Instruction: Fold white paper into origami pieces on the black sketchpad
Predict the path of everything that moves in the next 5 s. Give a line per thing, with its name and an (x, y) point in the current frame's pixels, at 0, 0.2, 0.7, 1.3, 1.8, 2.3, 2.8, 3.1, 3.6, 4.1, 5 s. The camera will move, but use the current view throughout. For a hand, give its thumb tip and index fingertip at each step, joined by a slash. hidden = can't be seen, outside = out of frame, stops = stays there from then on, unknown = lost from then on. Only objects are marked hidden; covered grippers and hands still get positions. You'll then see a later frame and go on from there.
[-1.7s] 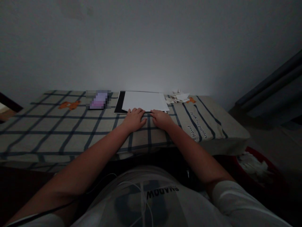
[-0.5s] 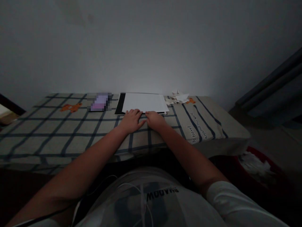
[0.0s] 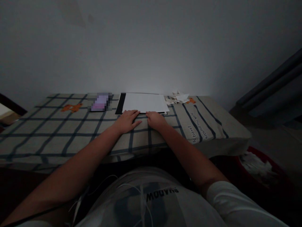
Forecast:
white paper sheet: (145, 103) (145, 103) (145, 103) (144, 103) (144, 103) (145, 103) (145, 102) (145, 103) (144, 103) (144, 103) (138, 103)
right hand: (148, 118)/(145, 115) (148, 118)/(145, 114) (148, 118)/(145, 114) (148, 118)/(145, 114) (148, 118)/(145, 114) (148, 118)/(145, 114) (144, 115)/(142, 114) (144, 115)/(142, 113) (148, 116)/(145, 114) (154, 115)/(152, 114) (154, 115)/(151, 113)

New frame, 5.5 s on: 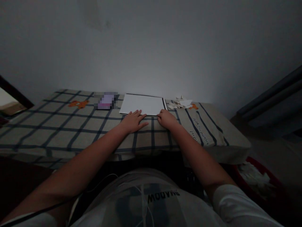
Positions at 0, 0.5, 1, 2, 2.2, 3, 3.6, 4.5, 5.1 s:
left hand: (148, 123)/(145, 115) (151, 124)/(148, 114) (153, 123)/(149, 115) (153, 124)/(149, 114) (153, 124)/(148, 114) (151, 122)/(148, 114) (149, 123)/(145, 114) (147, 121)/(140, 114) (143, 121)/(135, 114)
right hand: (158, 117)/(158, 117) (151, 115)/(151, 116) (154, 116)/(153, 116) (166, 117)/(164, 116) (168, 116)/(166, 117) (153, 119)/(151, 116) (154, 118)/(152, 115) (155, 121)/(149, 116) (155, 121)/(149, 116)

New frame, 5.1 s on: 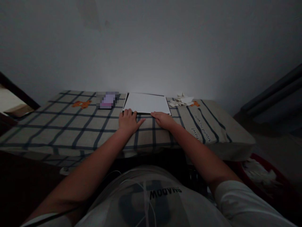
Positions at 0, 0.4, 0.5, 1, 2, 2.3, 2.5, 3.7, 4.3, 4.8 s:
white paper sheet: (147, 103) (146, 103) (147, 103) (147, 103) (150, 103) (150, 103) (150, 103) (154, 104) stops
left hand: (145, 119)/(136, 112) (144, 118)/(134, 112) (143, 118)/(133, 113) (141, 117)/(129, 113) (135, 117)/(130, 114) (135, 117)/(131, 114) (135, 117)/(133, 110) (142, 103)/(143, 105) stops
right hand: (156, 119)/(150, 114) (156, 119)/(150, 114) (156, 119)/(150, 114) (156, 119)/(150, 114) (152, 114)/(148, 111) (138, 115)/(136, 111) (137, 114)/(135, 113) (145, 103)/(143, 103) (145, 103)/(145, 104) (144, 106)/(143, 106)

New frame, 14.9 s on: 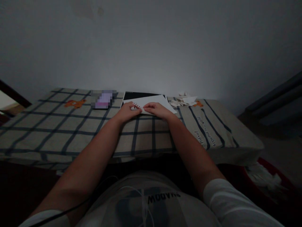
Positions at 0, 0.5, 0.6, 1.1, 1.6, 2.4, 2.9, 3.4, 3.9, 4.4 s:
left hand: (142, 111)/(141, 111) (144, 112)/(141, 113) (144, 112)/(142, 113) (143, 112)/(141, 112) (142, 110)/(141, 102) (143, 111)/(142, 111) stops

